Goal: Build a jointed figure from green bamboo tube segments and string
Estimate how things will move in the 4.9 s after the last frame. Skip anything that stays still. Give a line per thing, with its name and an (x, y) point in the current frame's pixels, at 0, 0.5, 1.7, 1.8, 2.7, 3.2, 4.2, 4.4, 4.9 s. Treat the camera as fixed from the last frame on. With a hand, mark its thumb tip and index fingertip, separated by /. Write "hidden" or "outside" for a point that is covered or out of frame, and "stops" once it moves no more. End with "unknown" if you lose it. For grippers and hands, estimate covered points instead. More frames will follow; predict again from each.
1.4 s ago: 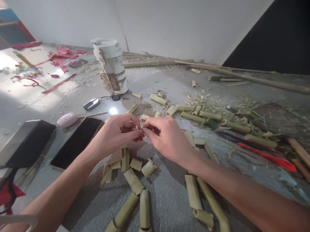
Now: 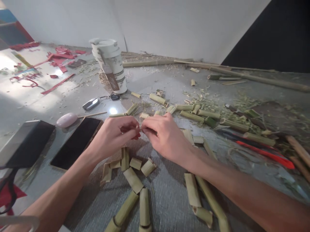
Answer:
green bamboo tube segment: hidden hidden hidden hidden (171, 110) (171, 110) (172, 110) (171, 111) (145, 120)
left hand: (139, 130)/(139, 134) (137, 129)/(138, 134) (133, 131)/(131, 136) (134, 132)/(133, 136) (105, 113)/(110, 110) (113, 121)/(113, 110) (136, 124)/(137, 124) (134, 124)/(132, 125) (137, 131)/(140, 120)
right hand: (146, 128)/(147, 138) (144, 127)/(145, 138) (170, 117)/(171, 120) (170, 117)/(171, 119) (176, 108)/(179, 109) (179, 106)/(182, 107) (177, 109)/(169, 109) (173, 112)/(169, 113) (147, 127)/(145, 123)

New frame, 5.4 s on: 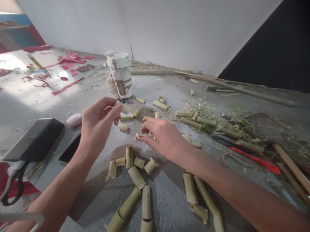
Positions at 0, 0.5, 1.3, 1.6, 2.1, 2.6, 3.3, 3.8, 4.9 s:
green bamboo tube segment: (124, 108) (126, 117) (140, 129) (142, 128) (138, 132) (138, 134) (137, 133) (139, 134) (140, 131)
left hand: (124, 107)/(124, 110) (130, 115)/(128, 116) (140, 131)/(140, 128) (142, 132)/(141, 129) (136, 134)/(136, 132) (134, 135)/(136, 133) (133, 136)/(136, 134) (134, 136)/(139, 134) (138, 132)/(143, 128)
right hand: (139, 138)/(143, 134) (142, 132)/(143, 136) (148, 129)/(146, 131) (152, 131)/(146, 127) (156, 126)/(152, 128) (152, 131)/(151, 135) stops

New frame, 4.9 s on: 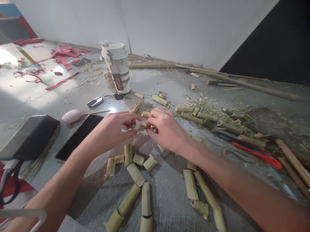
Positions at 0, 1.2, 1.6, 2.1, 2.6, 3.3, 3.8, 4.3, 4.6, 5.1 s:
green bamboo tube segment: (139, 128) (142, 129) (143, 129) (146, 129) (147, 128) (149, 131) (150, 133) stops
partly strung bamboo figure: (147, 115) (156, 127) (155, 126) (155, 127) (149, 115) (150, 114) (151, 113) stops
left hand: (137, 129)/(142, 124) (135, 131)/(143, 129) (139, 131)/(143, 127) (137, 131)/(138, 128) (136, 129)/(139, 129) (135, 133)/(139, 132) (138, 136)/(140, 134) (138, 137)/(140, 135) (141, 137)/(140, 134) (129, 128)/(131, 123)
right hand: (150, 127)/(150, 132) (152, 127)/(147, 126) (150, 129)/(145, 125) (147, 130)/(146, 128) (146, 130)/(141, 123) (145, 134)/(144, 130) (147, 132)/(144, 133) (147, 127)/(143, 130) (146, 131)/(143, 132) (146, 130)/(145, 134)

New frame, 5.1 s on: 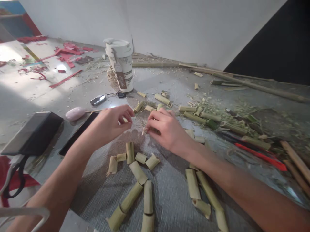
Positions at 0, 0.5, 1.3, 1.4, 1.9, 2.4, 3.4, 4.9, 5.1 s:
short bamboo tube segment: hidden (131, 124) (142, 127) (142, 128) (144, 129) (144, 129) (145, 130) (147, 129) (147, 129)
partly strung bamboo figure: (154, 110) (154, 109) (159, 110) (159, 110) (160, 111) (159, 110) (159, 120) (160, 111) (161, 110)
left hand: (131, 126)/(133, 121) (134, 127)/(131, 127) (144, 133)/(141, 132) (144, 134)/(142, 132) (146, 134)/(142, 134) (146, 134)/(142, 133) (146, 134)/(142, 132) (140, 129)/(143, 132) (142, 130)/(143, 132)
right hand: (148, 128)/(147, 132) (149, 127)/(148, 131) (150, 126)/(148, 129) (151, 126)/(146, 128) (153, 128)/(147, 130) (157, 125)/(149, 125) (156, 123)/(152, 122) (150, 130)/(150, 129) (150, 130)/(151, 129)

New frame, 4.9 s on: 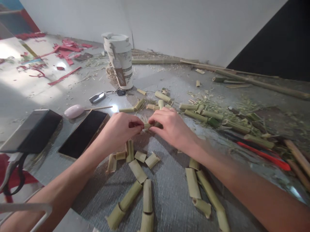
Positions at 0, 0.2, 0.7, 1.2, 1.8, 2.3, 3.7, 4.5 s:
left hand: (140, 127)/(143, 131) (142, 128)/(143, 131) (142, 127)/(145, 130) (142, 126)/(144, 129) (143, 126)/(145, 128) (142, 124)/(144, 125) (145, 123)/(148, 117) (172, 131)/(165, 124)
right hand: (149, 128)/(150, 127) (150, 129)/(151, 128) (151, 127)/(151, 126) (152, 128)/(152, 126) (152, 128)/(153, 126) (153, 127)/(152, 125) (248, 139)/(237, 140) (208, 195)/(208, 187)

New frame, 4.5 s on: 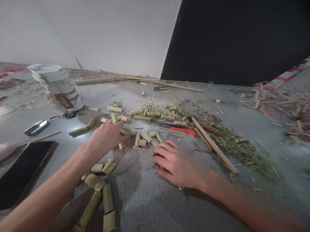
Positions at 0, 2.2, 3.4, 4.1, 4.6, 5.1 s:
wooden-handled awl: hidden (135, 143) (128, 145) (125, 141) (127, 141) (137, 137)
left hand: (127, 135)/(121, 131) (119, 140)/(124, 139) (121, 140)/(125, 139) (119, 138)/(124, 138) stops
right hand: (153, 171)/(155, 166) (143, 143)/(144, 152) (140, 150)/(137, 154) (134, 146)/(131, 144) (133, 146)/(130, 147) (144, 139)/(141, 142)

